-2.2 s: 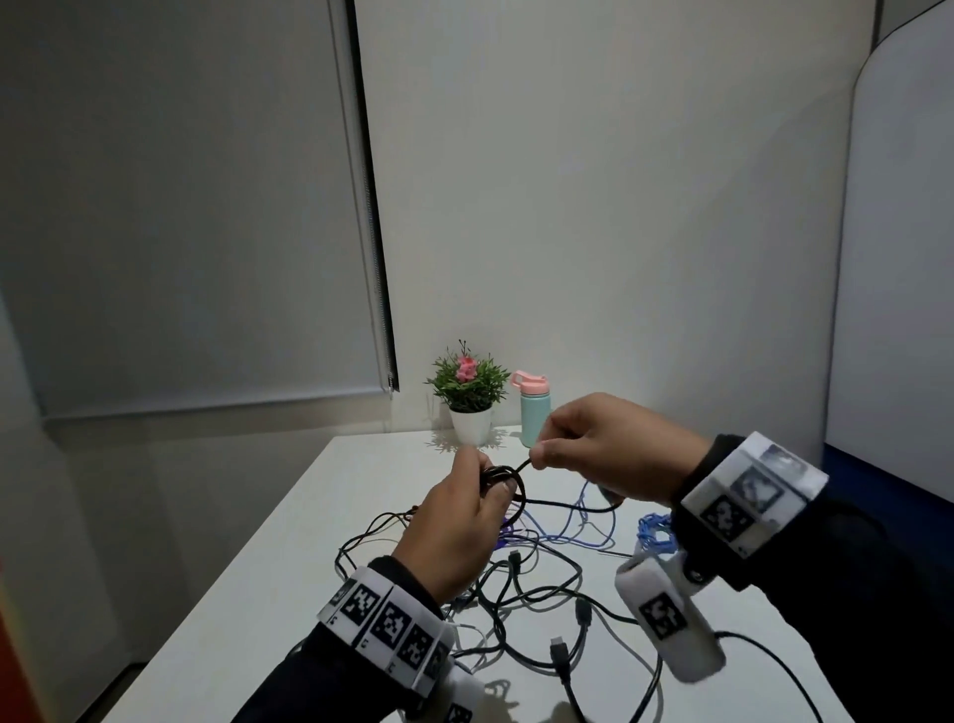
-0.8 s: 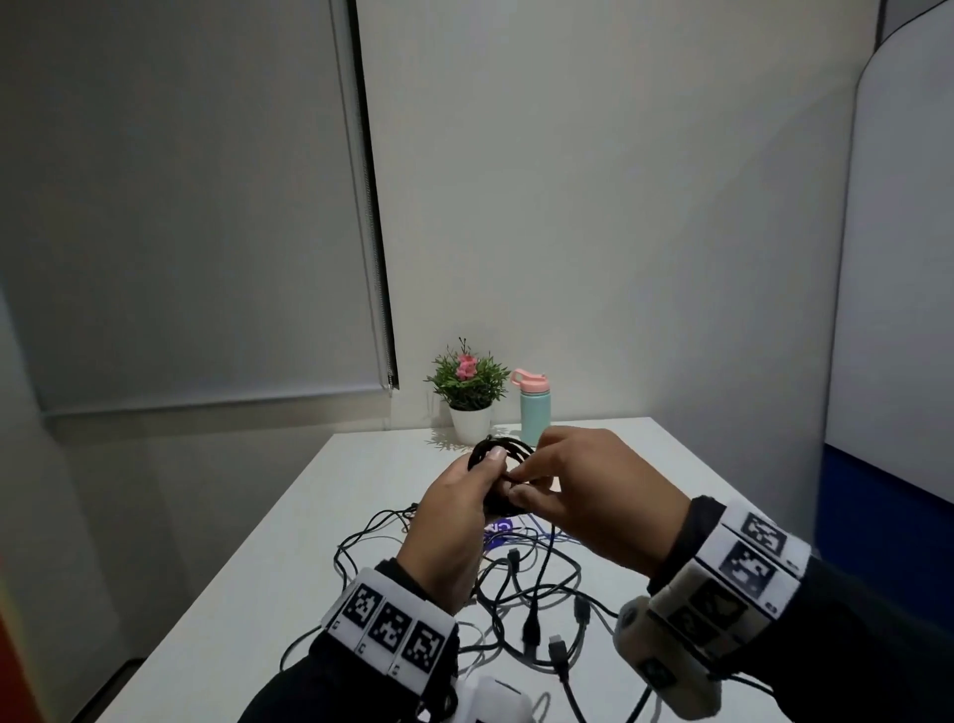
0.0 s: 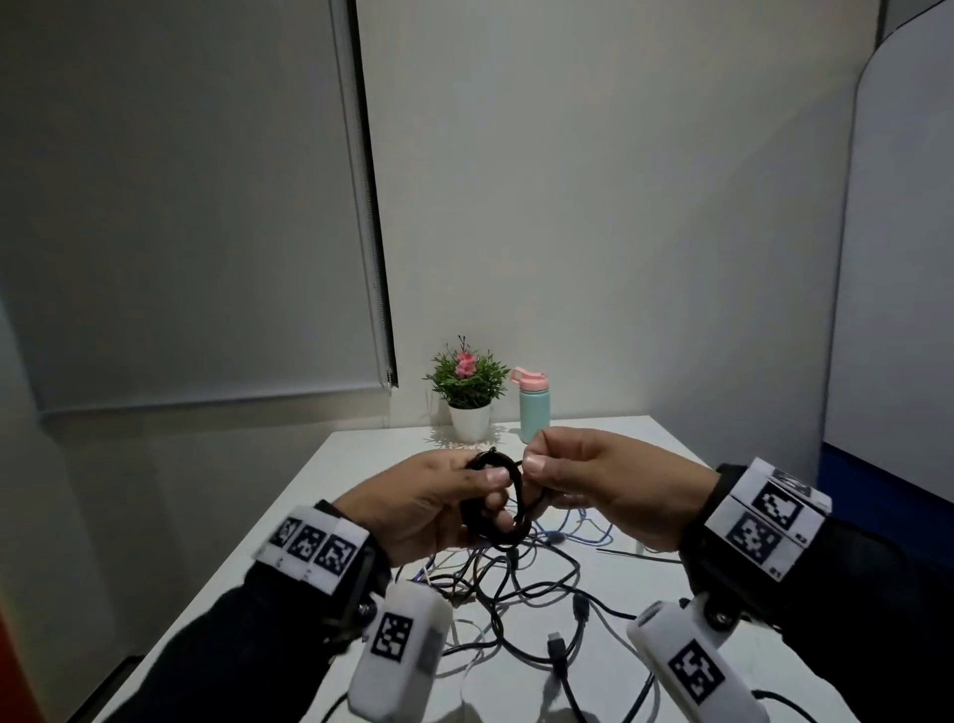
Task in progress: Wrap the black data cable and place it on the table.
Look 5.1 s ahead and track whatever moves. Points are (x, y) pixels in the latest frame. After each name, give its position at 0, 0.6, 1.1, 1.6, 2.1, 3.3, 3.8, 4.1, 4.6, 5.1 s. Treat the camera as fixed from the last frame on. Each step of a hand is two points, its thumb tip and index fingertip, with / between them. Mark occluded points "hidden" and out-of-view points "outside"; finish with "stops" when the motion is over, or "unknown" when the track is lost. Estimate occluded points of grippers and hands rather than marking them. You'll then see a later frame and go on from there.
thin black data cable: (496, 496) (504, 502) (525, 507) (509, 496) (505, 508) (509, 543) (512, 551) (518, 553) (485, 535) (500, 539)
left hand: (512, 468)/(511, 480) (476, 473)/(488, 489) (537, 480)/(535, 472) (505, 459)/(514, 493) (511, 475)/(508, 496) (505, 517)/(505, 526) (509, 537)/(511, 531) (511, 540)/(519, 530) (481, 523)/(489, 526) (501, 534)/(513, 534)
right hand: (524, 464)/(529, 478) (539, 449)/(543, 465) (541, 484)/(549, 498) (526, 516)/(514, 502) (522, 499)/(535, 514) (538, 512)/(534, 525) (530, 531)/(520, 533) (522, 540)/(518, 548) (501, 542)/(495, 539) (506, 553)/(506, 555)

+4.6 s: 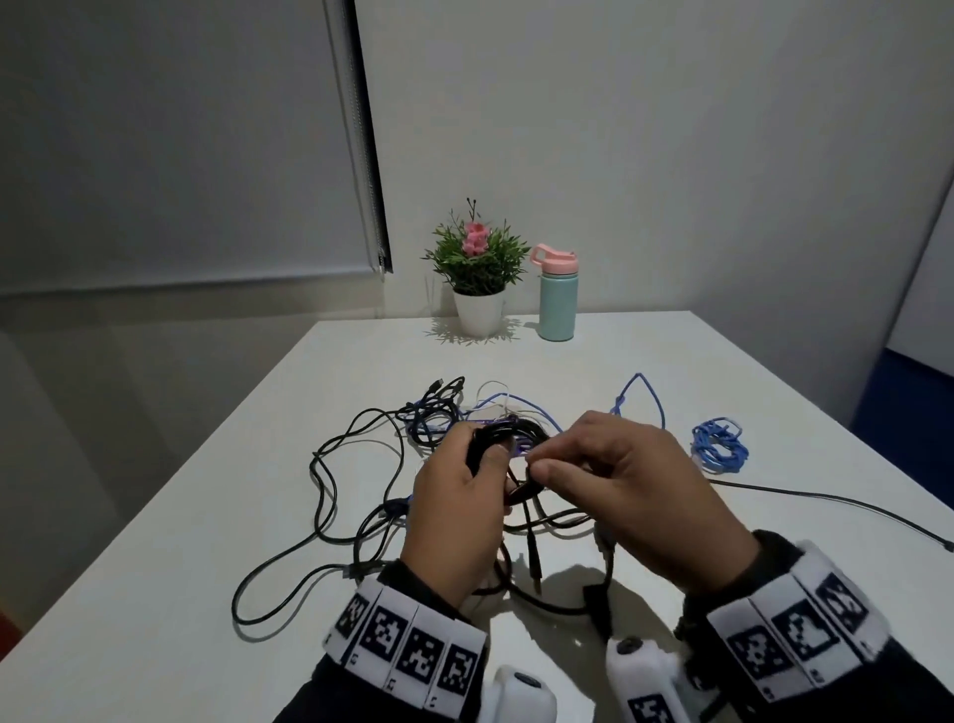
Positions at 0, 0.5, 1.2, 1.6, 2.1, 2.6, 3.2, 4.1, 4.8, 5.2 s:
thin black data cable: (508, 455) (529, 460) (540, 471) (525, 462) (535, 466) (547, 466) (544, 472) (542, 469) (547, 514) (559, 481)
left hand: (500, 438)/(513, 441) (531, 453)/(546, 453) (536, 454)/(546, 443) (517, 441)/(525, 444) (526, 448)/(537, 441) (535, 464)/(529, 432) (530, 467)/(520, 431) (521, 453)/(518, 443) (540, 466)/(551, 453) (549, 488)/(534, 437)
right hand: (533, 467)/(524, 463) (538, 479)/(536, 482) (585, 454)/(591, 465) (583, 454)/(582, 471) (554, 484)/(542, 479) (568, 480)/(554, 474) (563, 496)/(546, 474) (557, 478)/(552, 472) (538, 526)/(549, 520) (551, 462)/(539, 473)

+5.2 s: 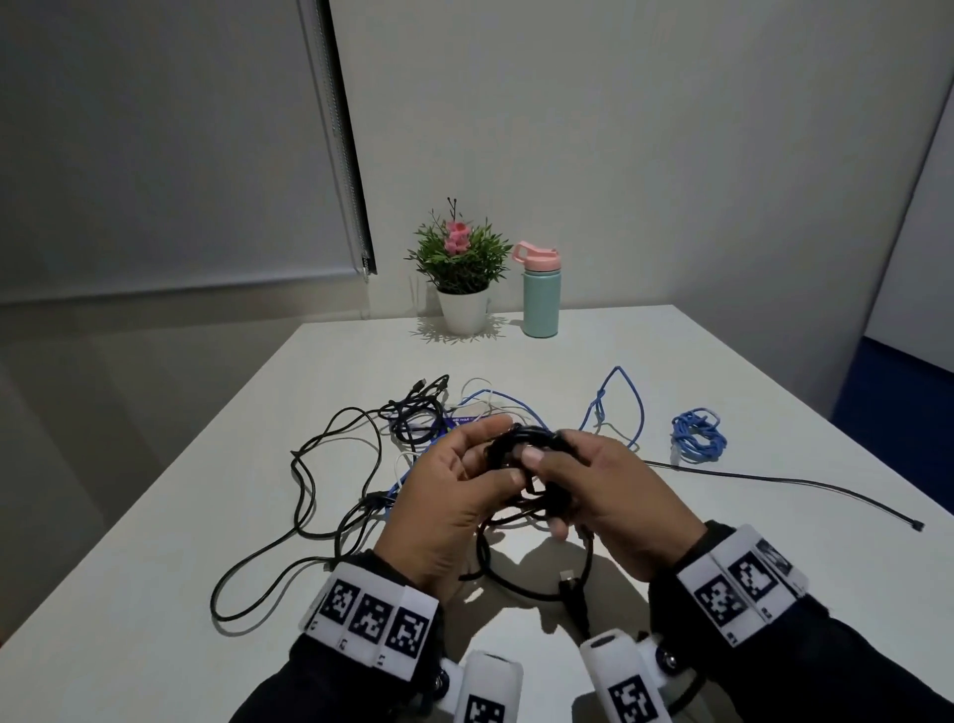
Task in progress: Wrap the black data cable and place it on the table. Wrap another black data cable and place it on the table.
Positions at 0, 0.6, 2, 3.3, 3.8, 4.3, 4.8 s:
thin black data cable: (531, 468) (542, 463) (705, 440) (601, 413) stops
thick black HDMI cable: (568, 592) (568, 592) (568, 592) (568, 592) (587, 591) (548, 365) (503, 212)
small coiled blue cable: (698, 435) (698, 435) (682, 436) (589, 411) (602, 403) stops
left hand: (524, 477)/(509, 427) (554, 498)/(536, 444) (448, 431)/(453, 432) (441, 432)/(448, 433) (436, 416)/(443, 417) (526, 367)/(524, 325) (394, 286)/(415, 313)
right hand: (523, 450)/(513, 462) (550, 421)/(563, 442) (697, 475)/(687, 412) (629, 443)/(629, 445) (667, 550)/(675, 548) (613, 217)/(596, 251) (660, 233)/(642, 255)

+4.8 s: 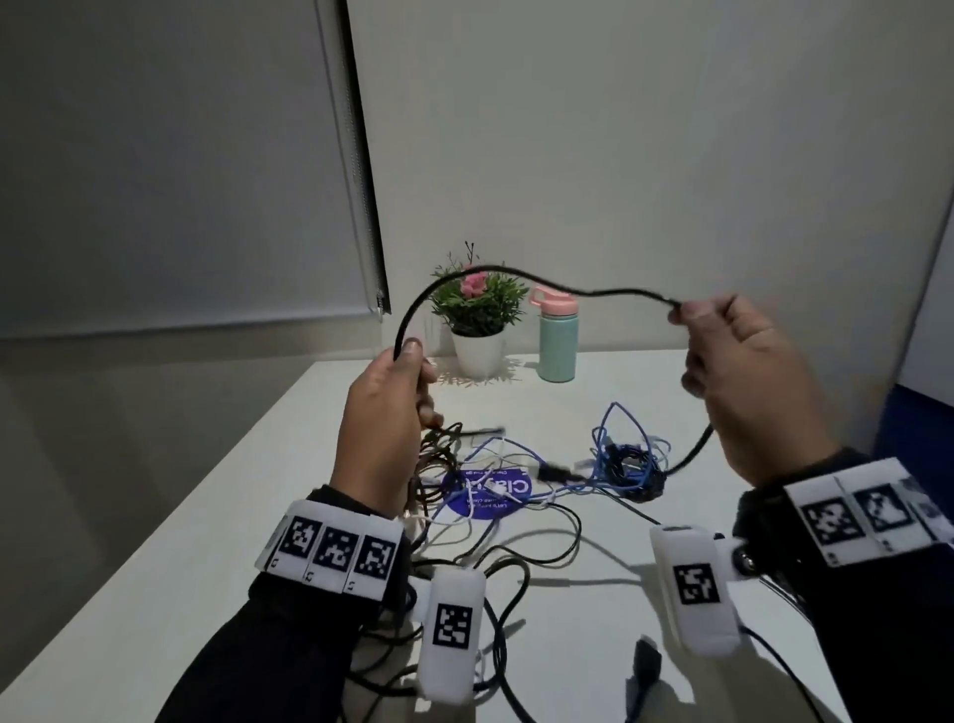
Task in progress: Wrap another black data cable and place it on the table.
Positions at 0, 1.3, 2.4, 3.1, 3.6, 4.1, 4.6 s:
thick black HDMI cable: (537, 286) (572, 426) (566, 323) (561, 386) (476, 399) (489, 418) (531, 397)
left hand: (412, 343)/(433, 373) (453, 390)/(482, 391) (494, 344)/(492, 396) (515, 386)/(538, 434) (449, 303)/(532, 275) (526, 366)/(543, 304) (512, 376)/(481, 443)
right hand: (697, 296)/(677, 319) (713, 326)/(682, 273) (639, 337)/(626, 367) (610, 363)/(625, 386) (523, 446)/(521, 435) (530, 539)/(467, 486) (587, 376)/(583, 347)

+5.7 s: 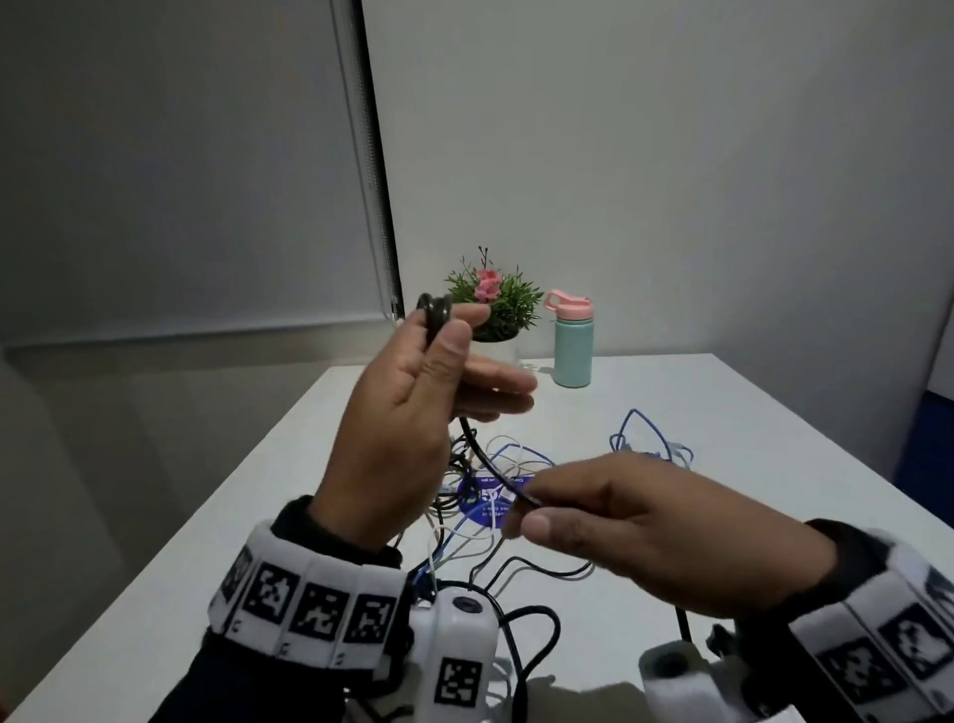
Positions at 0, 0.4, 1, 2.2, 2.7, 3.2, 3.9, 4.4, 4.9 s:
thick black HDMI cable: (462, 402) (528, 456) (562, 483) (558, 422) (457, 381) (508, 410) (582, 434) (545, 484) (546, 428)
left hand: (450, 327)/(489, 318) (525, 402)/(526, 465) (542, 403)/(568, 454) (510, 365)/(540, 398) (396, 323)/(396, 353) (465, 346)/(496, 345) (519, 406)/(574, 411) (534, 387)/(527, 433) (491, 349)/(505, 382)
right hand: (522, 516)/(528, 532) (544, 466)/(539, 438) (584, 403)/(569, 410) (545, 466)/(543, 378) (573, 424)/(569, 468) (604, 478)/(565, 450) (616, 398)/(634, 428) (573, 470)/(545, 425) (606, 402)/(566, 416)

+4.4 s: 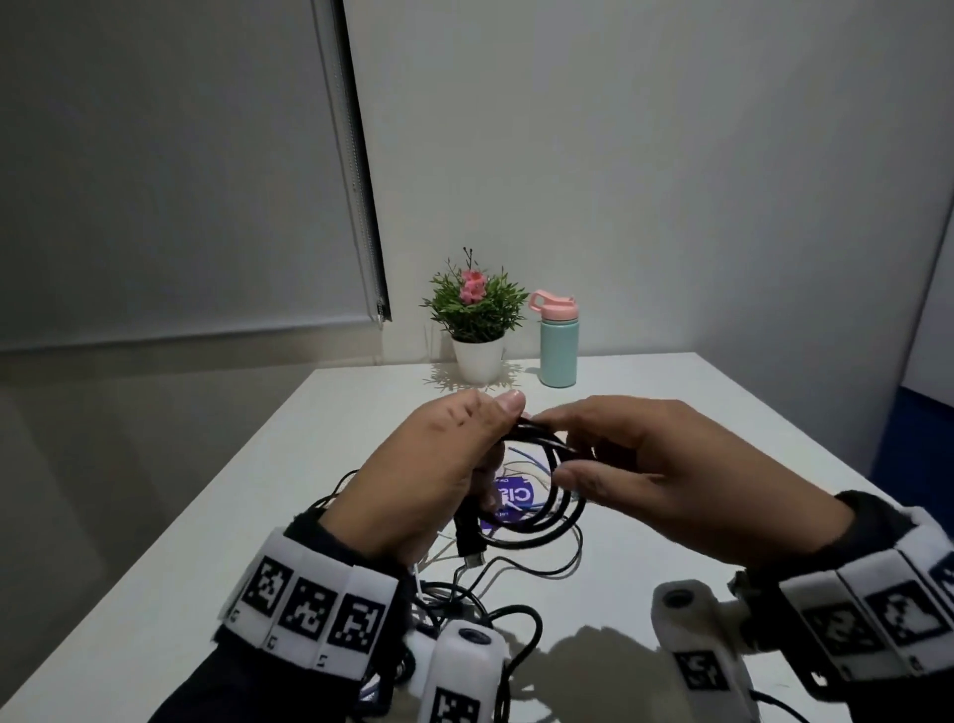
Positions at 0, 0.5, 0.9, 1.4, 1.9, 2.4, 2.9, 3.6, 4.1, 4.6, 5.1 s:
thick black HDMI cable: (525, 484) (526, 430) (526, 430) (500, 420) (515, 433) (538, 457) (562, 407) (561, 460) (552, 467) (538, 513) (637, 432)
left hand: (513, 389)/(507, 435) (470, 351)/(485, 384) (482, 359)/(497, 383) (469, 351)/(478, 378) (484, 369)/(494, 381) (490, 351)/(536, 393) (525, 406)/(521, 400) (489, 397)/(496, 338) (510, 391)/(549, 410) (510, 420)/(525, 425) (434, 519)/(456, 507)
right hand: (552, 471)/(524, 427) (584, 402)/(546, 417) (543, 442)/(526, 432) (549, 418)/(512, 413) (563, 411)/(518, 406) (546, 418)/(525, 400) (585, 384)/(572, 379) (578, 381)/(575, 428) (571, 404)/(540, 402) (526, 476)/(504, 395) (652, 409)/(630, 379)

